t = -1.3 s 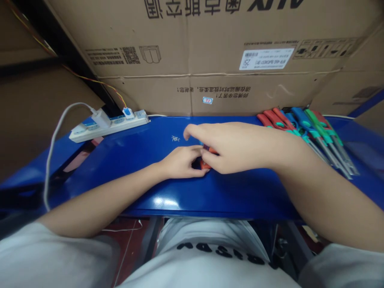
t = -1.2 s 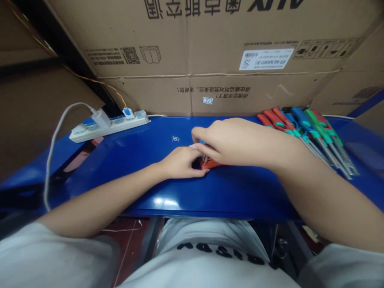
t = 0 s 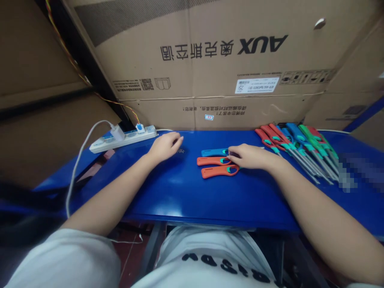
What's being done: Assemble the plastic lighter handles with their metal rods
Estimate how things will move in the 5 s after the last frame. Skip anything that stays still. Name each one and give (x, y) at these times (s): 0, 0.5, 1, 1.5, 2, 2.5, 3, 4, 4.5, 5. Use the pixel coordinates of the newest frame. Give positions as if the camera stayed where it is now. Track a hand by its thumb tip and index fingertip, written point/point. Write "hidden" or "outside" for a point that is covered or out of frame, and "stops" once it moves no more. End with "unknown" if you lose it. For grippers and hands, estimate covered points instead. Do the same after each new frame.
small dark screwdriver: (231, 153) (231, 153) (232, 153) (320, 121) outside (378, 188) hidden hidden hidden hidden
orange utility lighter: (226, 170) (226, 170) (226, 170) (226, 170) (229, 168) (236, 171) (225, 192) (209, 141) (211, 132) (212, 128)
orange utility lighter: (221, 161) (221, 161) (221, 161) (221, 161) (221, 161) (221, 161) (221, 161) (221, 161) (222, 160) (227, 174)
left hand: (184, 139)/(178, 147) (181, 138)/(176, 146) (184, 148)/(187, 142) (195, 150)/(198, 147) (220, 180)/(220, 167) (226, 173)/(235, 163) (225, 197)/(218, 195) (202, 147)/(201, 140) (209, 137)/(206, 131) (229, 180)/(223, 181)
right hand: (229, 157)/(233, 161) (229, 158)/(234, 161) (229, 157)/(235, 160) (303, 121)/(302, 125) outside (294, 169)/(293, 161) (226, 199)/(230, 196) (238, 159)/(243, 145) (235, 162)/(237, 162) (233, 178)/(237, 176)

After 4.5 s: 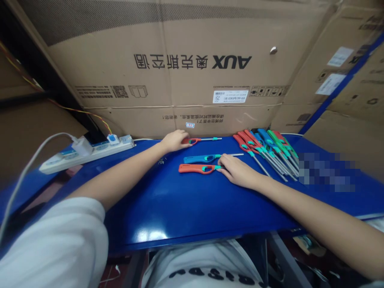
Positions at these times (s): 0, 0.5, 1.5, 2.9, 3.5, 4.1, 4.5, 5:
orange utility lighter: (205, 169) (211, 185) (183, 145) (192, 144) stops
blue utility lighter: (207, 158) (207, 158) (207, 157) (217, 226) (195, 181) (191, 147) (189, 151) (189, 151)
red utility lighter: (245, 146) (245, 146) (245, 146) (245, 146) (245, 146) (241, 150) (221, 183) (224, 248)
left hand: (191, 146)/(188, 140) (214, 190)/(207, 192) (184, 154)/(179, 148) (213, 234)/(210, 236) (191, 191)/(193, 182) (190, 153)/(188, 146) (224, 190)/(218, 183) (215, 260)/(206, 263)
right hand: (218, 169)/(220, 169) (217, 187)/(221, 185) (225, 157)/(230, 149) (229, 231)/(238, 233) (238, 180)/(237, 179) (255, 162)/(250, 159) (226, 186)/(229, 187) (237, 258)/(244, 260)

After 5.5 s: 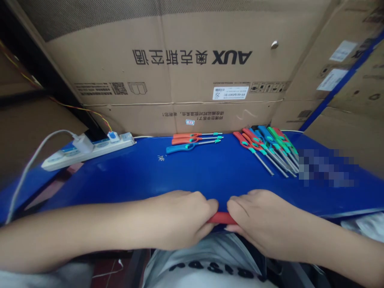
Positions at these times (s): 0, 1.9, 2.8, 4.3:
red utility lighter: (221, 218) (193, 136) (190, 137) hidden
red utility lighter: (245, 142) hidden (202, 200) (193, 136)
red utility lighter: hidden hidden (256, 144) (224, 201)
left hand: (213, 228)/(204, 227) (193, 139)/(194, 133) (208, 208)/(194, 210) (229, 210)/(215, 211)

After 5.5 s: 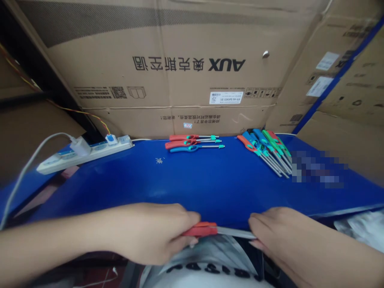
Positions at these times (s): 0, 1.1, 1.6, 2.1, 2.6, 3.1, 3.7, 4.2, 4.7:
red utility lighter: (201, 230) (194, 151) (191, 153) hidden hidden hidden hidden hidden hidden
orange utility lighter: (250, 145) (243, 148) (211, 219) (195, 153) stops
blue utility lighter: hidden hidden hidden (261, 139) (257, 134) (224, 208) (196, 213) (206, 178) (190, 137)
left hand: (198, 249)/(194, 250) (201, 162)/(205, 143) (202, 230)/(198, 234) (194, 162)/(189, 156) (192, 148)/(189, 138) (224, 216)/(214, 213) (197, 235)/(189, 227) (199, 187)/(190, 186) (187, 143)/(186, 136)
right hand: (254, 243)/(263, 255) (246, 155)/(248, 155) (243, 232)/(253, 237) (264, 151)/(270, 153) (262, 147)/(263, 144) (224, 215)/(234, 214) (248, 220)/(259, 228) (243, 189)/(249, 194) (254, 150)/(259, 149)

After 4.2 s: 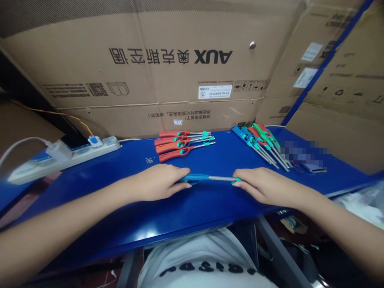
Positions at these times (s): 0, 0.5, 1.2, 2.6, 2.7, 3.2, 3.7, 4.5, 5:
blue utility lighter: (196, 178) (180, 136) (169, 134) hidden hidden hidden hidden hidden hidden
blue utility lighter: (246, 138) (246, 137) (227, 149) (177, 137) (176, 138) (177, 138) (178, 138) (178, 138) hidden
blue utility lighter: hidden hidden (252, 138) (252, 138) (252, 138) (239, 145) (220, 222) (201, 191) (177, 125)
left hand: (190, 187)/(182, 186) (177, 142)/(176, 135) (199, 158)/(207, 142) (177, 146)/(176, 137) (177, 144)/(176, 136) (193, 147)/(193, 134) (218, 233)/(211, 225) (190, 200)/(197, 197) (178, 136)/(178, 128)
right hand: (234, 185)/(241, 190) (245, 145)/(250, 144) (230, 154)/(235, 160) (254, 148)/(257, 145) (255, 146)/(258, 143) (241, 151)/(246, 153) (231, 230)/(247, 230) (234, 196)/(243, 201) (262, 143)/(271, 142)

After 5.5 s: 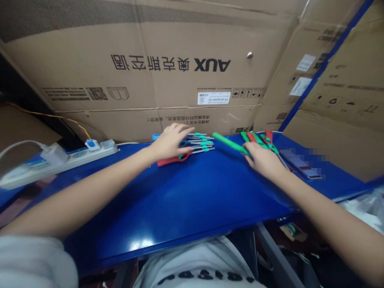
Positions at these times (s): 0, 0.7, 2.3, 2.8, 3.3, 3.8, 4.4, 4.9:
blue utility lighter: (157, 137) (181, 136) (181, 136) (181, 136) (181, 136) (181, 136) hidden hidden
green utility lighter: (236, 146) (214, 234) (178, 143) (178, 148) stops
red utility lighter: (269, 138) (269, 138) hidden (218, 185) (215, 241) (199, 208) (173, 143) (177, 143)
left hand: (192, 149)/(195, 131) (211, 245)/(197, 247) (181, 141)/(181, 130) (215, 186)/(212, 176) (197, 247)/(191, 250) (201, 222)/(196, 217) (177, 150)/(176, 141) (180, 146)/(183, 140)
right hand: (245, 155)/(243, 152) (228, 242)/(235, 244) unknown

